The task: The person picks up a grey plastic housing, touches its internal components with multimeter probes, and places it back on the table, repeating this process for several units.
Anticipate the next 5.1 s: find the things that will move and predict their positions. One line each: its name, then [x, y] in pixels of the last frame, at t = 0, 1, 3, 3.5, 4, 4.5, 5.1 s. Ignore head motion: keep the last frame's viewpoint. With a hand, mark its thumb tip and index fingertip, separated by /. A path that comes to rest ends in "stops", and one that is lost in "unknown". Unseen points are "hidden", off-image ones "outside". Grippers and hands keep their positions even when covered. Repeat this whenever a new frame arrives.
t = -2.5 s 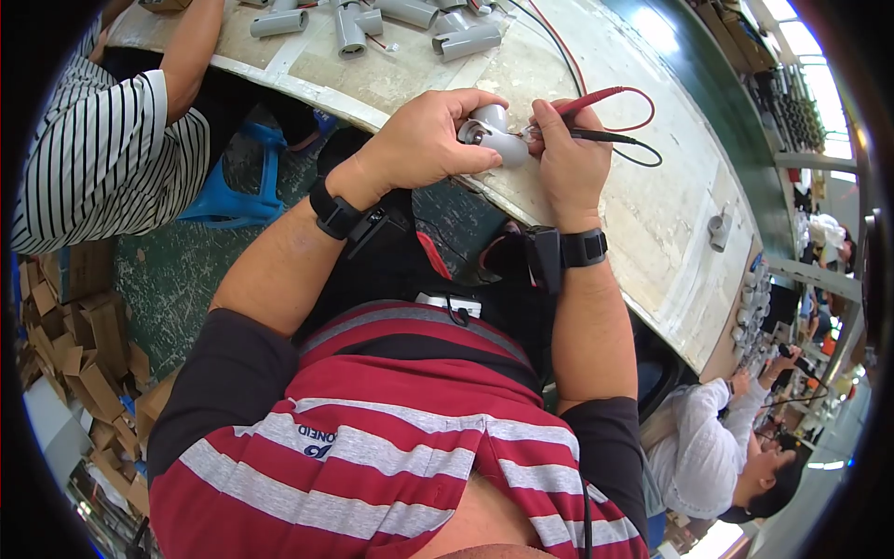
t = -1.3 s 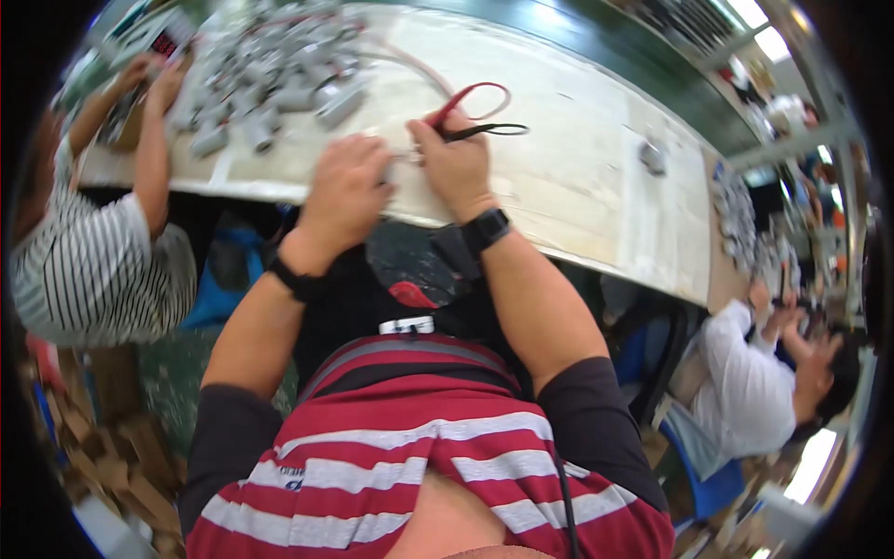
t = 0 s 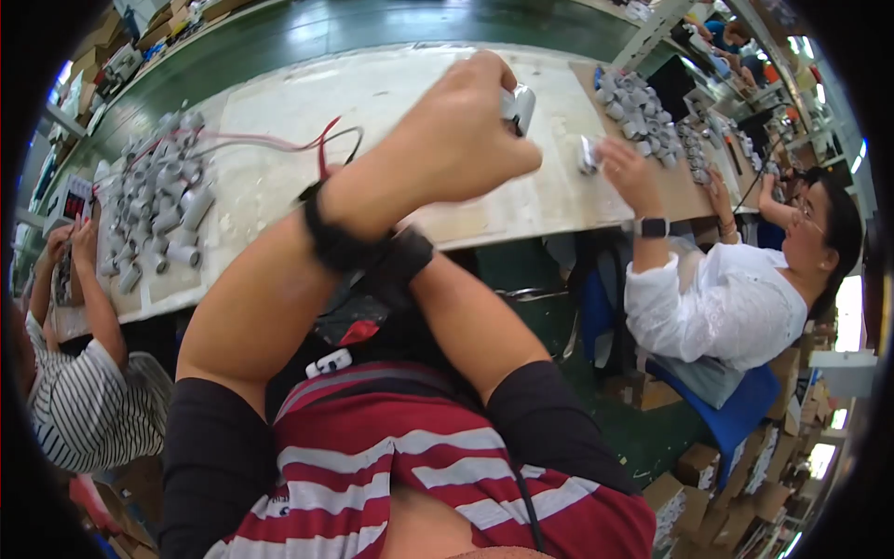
red and black test probes: [326, 170] [298, 186] [302, 195] [302, 191] [328, 181] [353, 165] [319, 174]
grey plastic housing: [517, 108] [501, 123] [501, 123] [501, 123] [501, 123] [501, 123] [504, 109]
grey plastic housing: hidden [255, 251] hidden [261, 247] [148, 292] hidden hidden
left hand: [508, 142]/[491, 89] [259, 269]/[258, 221] unknown
right hand: [336, 184]/[325, 172] [273, 202]/[281, 203] [275, 212]/[283, 205] [279, 208]/[286, 205] [303, 182]/[305, 189] [322, 181]/[330, 186] [297, 191]/[308, 190]

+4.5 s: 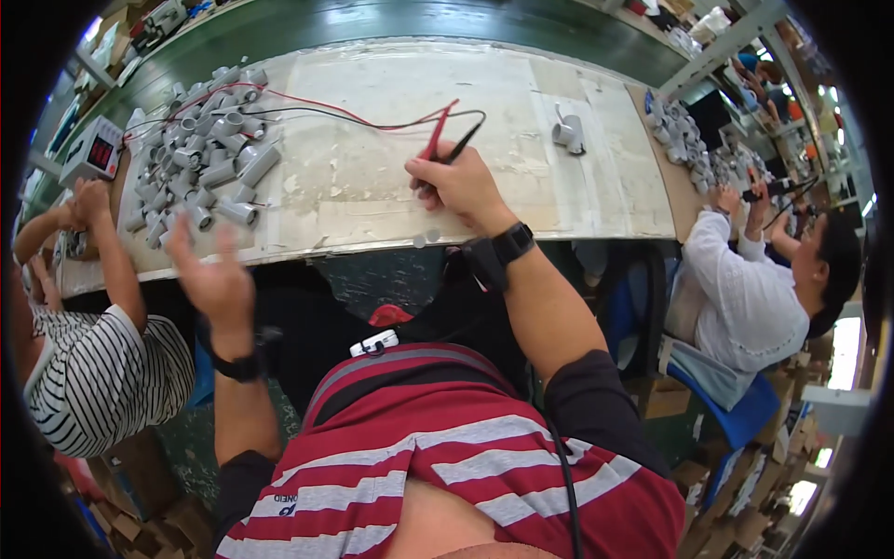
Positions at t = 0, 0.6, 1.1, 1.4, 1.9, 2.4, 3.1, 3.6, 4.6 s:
red and black test probes: [440, 151] [401, 153] [416, 148] [425, 145] [420, 156] [404, 160] [369, 163] [363, 167] [349, 161]
grey plastic housing: [568, 134] [569, 123] [497, 170] [327, 206] [322, 221] [339, 233] [329, 217] [325, 215] [320, 205]
left hand: [233, 231]/[199, 214] [579, 156]/[574, 131] [510, 203]/[499, 147] [339, 215]/[334, 189] [327, 222]/[340, 210] [337, 231]/[347, 214] [311, 207]/[325, 192] [308, 209]/[321, 191] [304, 206]/[307, 178]
right hand: [407, 160]/[413, 167] [378, 165]/[387, 167] [397, 162]/[400, 157] [395, 152]/[398, 153] [390, 161]/[396, 160] [373, 162]/[376, 164] [341, 174]/[349, 177] [337, 178]/[346, 180] [330, 177]/[342, 174]

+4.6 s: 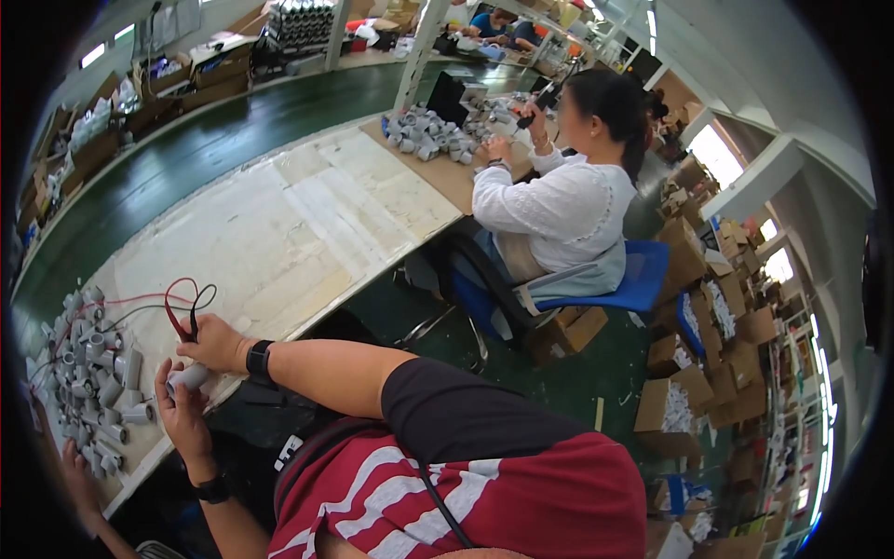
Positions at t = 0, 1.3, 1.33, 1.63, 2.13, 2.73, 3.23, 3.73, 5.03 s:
red and black test probes: [187, 331] [181, 314] [182, 314] [189, 323] [204, 336] [212, 301] [190, 293] [210, 284] [137, 340]
grey plastic housing: [189, 377] [172, 358] [174, 359] [180, 365] [194, 375] [200, 309] [193, 300] [192, 343] [305, 198]
left hand: [177, 383]/[168, 361] [185, 364]/[166, 353] [185, 366]/[167, 355] [187, 369]/[169, 358] [190, 378]/[169, 363] [204, 346]/[163, 334] [209, 352]/[185, 332] [204, 385]/[167, 373] [140, 412]/[106, 402]
right hand: [182, 351]/[189, 345] [175, 334]/[179, 324] [175, 334]/[180, 324] [182, 339]/[185, 330] [187, 350]/[194, 347] [198, 319]/[207, 322] [175, 314]/[185, 312] [185, 305]/[192, 307] [132, 356]/[141, 360]

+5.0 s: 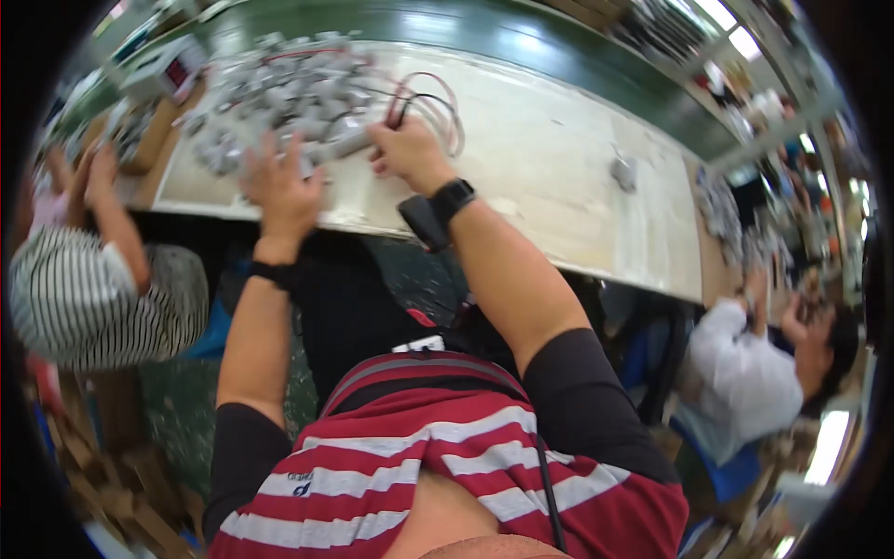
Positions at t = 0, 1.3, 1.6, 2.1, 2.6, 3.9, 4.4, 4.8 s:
red and black test probes: [394, 122] [526, 193] [516, 195] [514, 185] [512, 173] [514, 183] [498, 159] [491, 163]
left hand: [326, 170]/[302, 132] [484, 210]/[485, 218] [474, 206]/[473, 214] [469, 193]/[464, 203] [467, 180]/[462, 189] [469, 207]/[468, 213] [440, 227]/[447, 219] [431, 228]/[436, 225]
right hand: [377, 128]/[379, 139] [507, 188]/[504, 193] [497, 185]/[493, 190] [495, 175]/[492, 181] [491, 164]/[490, 173] [495, 177]/[493, 182] [486, 163]/[495, 163] [482, 169]/[499, 167]

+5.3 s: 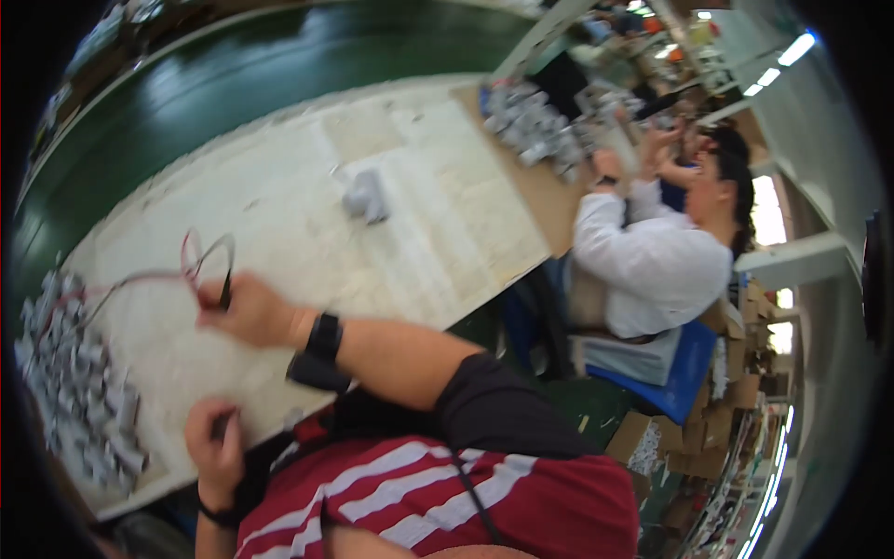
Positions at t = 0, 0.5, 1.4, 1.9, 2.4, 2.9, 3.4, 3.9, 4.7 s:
red and black test probes: [215, 298] [211, 287] [207, 267] [243, 257] [258, 276] [238, 303] [230, 309] [231, 309] [217, 313]
grey plastic housing: [365, 198] [348, 235] [295, 384] [192, 363] [195, 358] [203, 355] [205, 348] [210, 342] [195, 365]
left hand: [234, 418]/[235, 412] [390, 235]/[402, 207] [294, 431]/[237, 331] [159, 356]/[180, 331] [207, 366]/[189, 340] [220, 372]/[188, 346] [219, 371]/[188, 346] [222, 372]/[189, 347] [214, 374]/[182, 348]
right hand: [204, 323]/[213, 311] [200, 315]/[207, 300] [199, 299]/[205, 287] [220, 280]/[224, 276] [231, 291]/[237, 288] [212, 316]/[218, 314] [207, 324]/[214, 321] [208, 323]/[215, 321] [202, 329]/[210, 324]

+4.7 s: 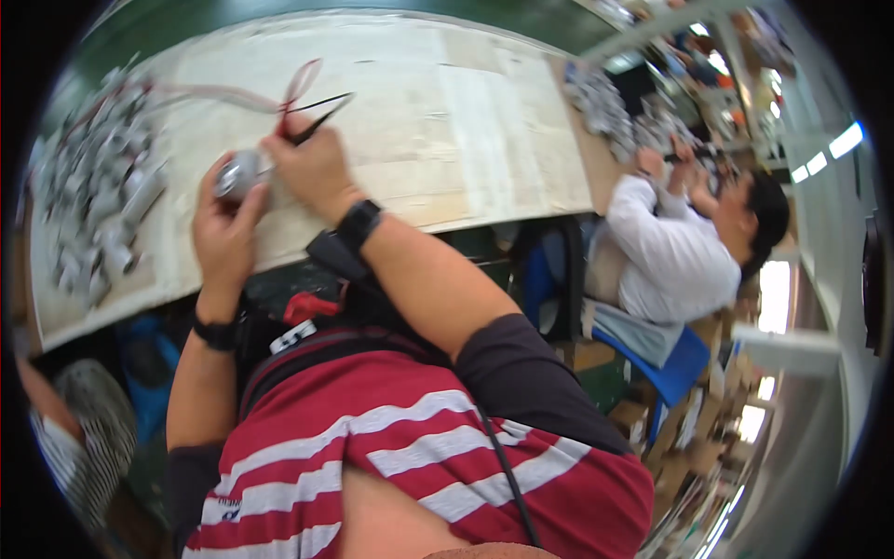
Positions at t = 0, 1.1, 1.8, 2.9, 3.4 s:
red and black test probes: [292, 131] [332, 119] [353, 123] [350, 114] [342, 106]
grey plastic housing: [240, 176] [218, 183] [239, 180] hidden [527, 145]
left hand: [259, 186]/[237, 153] [223, 189]/[216, 153] [173, 218]/[194, 186] [83, 243]/[50, 248] [127, 239]/[72, 221]
right hand: [270, 140]/[278, 141] [301, 122]/[302, 129] [321, 121]/[321, 123] [318, 113]/[320, 116] [312, 108]/[316, 113]

